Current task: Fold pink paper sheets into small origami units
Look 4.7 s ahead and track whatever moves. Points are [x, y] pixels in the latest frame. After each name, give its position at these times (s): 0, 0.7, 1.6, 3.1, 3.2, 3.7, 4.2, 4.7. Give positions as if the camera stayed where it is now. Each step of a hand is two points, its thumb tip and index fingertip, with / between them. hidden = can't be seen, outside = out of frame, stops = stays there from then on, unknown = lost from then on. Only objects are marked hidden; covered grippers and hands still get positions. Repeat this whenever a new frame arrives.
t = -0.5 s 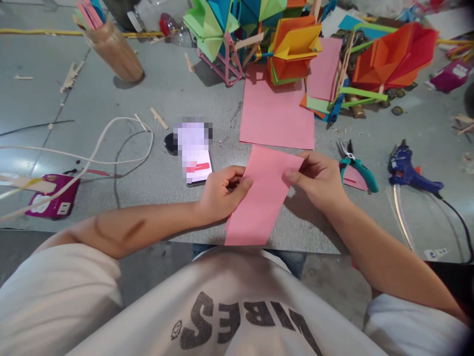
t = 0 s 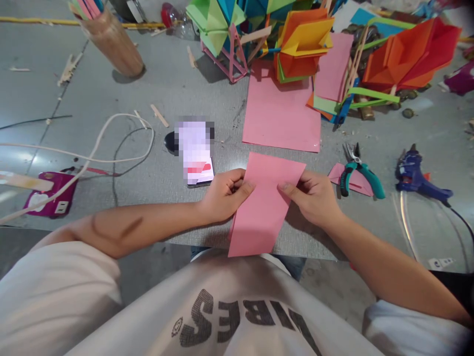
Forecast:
small pink folding paper: [264, 203] [269, 194] [266, 209] [265, 191] [266, 194] [277, 196] [265, 205] [262, 209]
left hand: [261, 182]/[253, 190] [260, 178]/[256, 184] [255, 178]/[249, 184] [258, 190]/[247, 181] [257, 190]/[248, 183] [256, 226]/[269, 198] [264, 217]/[280, 195] [261, 210]/[268, 200]
right hand: [276, 182]/[275, 186] [283, 182]/[277, 186] [290, 181]/[283, 182] [277, 189]/[290, 185] [280, 188]/[291, 184] [292, 182]/[291, 183] [280, 196]/[277, 193] [280, 200]/[277, 203]

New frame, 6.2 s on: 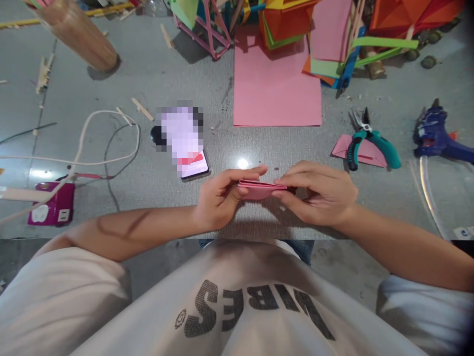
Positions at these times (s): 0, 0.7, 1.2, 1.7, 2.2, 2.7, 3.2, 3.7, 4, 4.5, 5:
left hand: [250, 189]/[262, 177] [244, 189]/[263, 173] [244, 189]/[262, 178] [246, 189]/[250, 179] [249, 190]/[247, 182] [250, 195]/[244, 185] [240, 188]/[250, 185] [254, 189]/[246, 183] [251, 189]/[240, 183] [252, 192]/[256, 187] [257, 197]/[265, 189]

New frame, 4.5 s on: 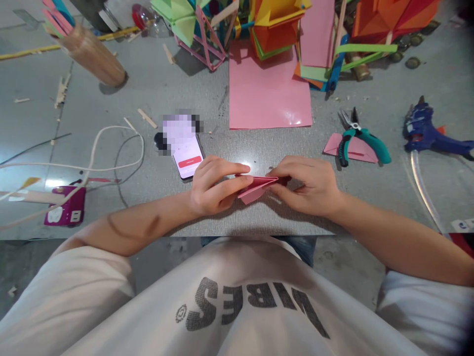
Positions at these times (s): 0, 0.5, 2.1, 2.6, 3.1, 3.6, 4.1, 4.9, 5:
small pink folding paper: [256, 188] [256, 189] [265, 190] [266, 183] [262, 177] [250, 180] [239, 192] [245, 185] [252, 180]
left hand: [246, 189]/[249, 184] [251, 194]/[257, 185] [250, 193]/[255, 185] [239, 187]/[245, 183] [236, 167]/[237, 166] [239, 164]/[235, 163] [243, 173]/[241, 170] [260, 205]/[255, 181] [259, 196]/[251, 178]

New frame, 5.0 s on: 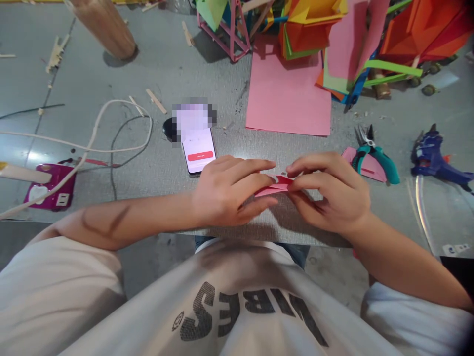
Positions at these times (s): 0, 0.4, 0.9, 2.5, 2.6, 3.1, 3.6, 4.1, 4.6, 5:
small pink folding paper: [273, 186] [276, 183] [273, 199] [290, 196] [291, 195] [293, 197] [289, 199] [290, 198] [290, 202] [288, 202]
left hand: [279, 204]/[272, 185] [271, 188]/[273, 186] [266, 190]/[272, 195] [275, 209]/[272, 207] [272, 208]/[274, 207] [271, 206]/[278, 207] [277, 204]/[284, 205] [275, 204]/[287, 204] [277, 203]/[284, 201] [269, 199]/[286, 205]
right hand: [287, 185]/[290, 191] [274, 192]/[277, 186] [280, 194]/[278, 194] [280, 203]/[290, 183] [279, 203]/[283, 187] [286, 215]/[276, 189] [282, 210]/[275, 188] [303, 208]/[286, 185] [303, 190]/[290, 179] [296, 197]/[296, 189]

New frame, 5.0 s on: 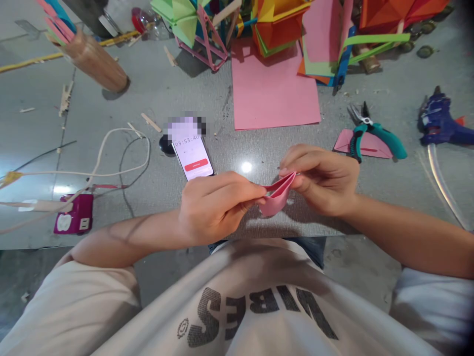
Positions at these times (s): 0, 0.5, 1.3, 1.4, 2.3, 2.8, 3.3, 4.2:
small pink folding paper: [276, 195] [280, 198] [273, 194] [273, 194] [278, 196] [276, 206] [267, 186] [272, 163]
left hand: [259, 195]/[273, 198] [268, 207]/[279, 204] [269, 192]/[262, 189] [268, 192]/[262, 189] [259, 192]/[251, 199] [268, 193]/[257, 201] [252, 173]/[242, 186] [278, 197]/[261, 198]
right hand: [284, 189]/[284, 182] [284, 192]/[289, 188] [286, 186]/[291, 180] [285, 184]/[290, 179] [285, 182]/[289, 182] [271, 189]/[272, 197] [277, 172]/[284, 182] [280, 153]/[302, 169]

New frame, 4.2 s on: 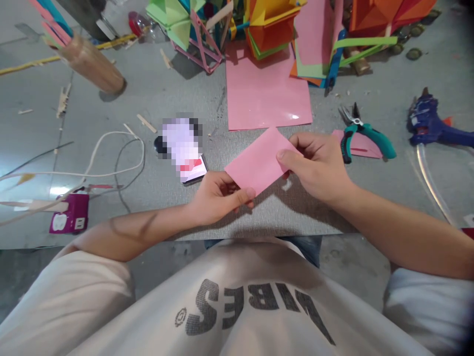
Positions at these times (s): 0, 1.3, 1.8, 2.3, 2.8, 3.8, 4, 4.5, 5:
small pink folding paper: [261, 163] [257, 153] [251, 156] [249, 158] [255, 170] [254, 164] [253, 160] [260, 159] [250, 171]
left hand: [265, 196]/[252, 197] [265, 187]/[257, 194] [259, 195]/[247, 197] [259, 192]/[252, 195] [251, 186]/[247, 186] [255, 192]/[248, 200] [255, 193]/[243, 202] [257, 194]/[252, 189] [262, 215]/[241, 150]
right hand: [269, 153]/[290, 168] [241, 187]/[256, 190] [262, 151]/[274, 177] [257, 163]/[261, 167] [259, 178]/[263, 183] [248, 188]/[257, 194] [261, 177]/[274, 185] [263, 168]/[273, 172] [240, 209]/[256, 194]

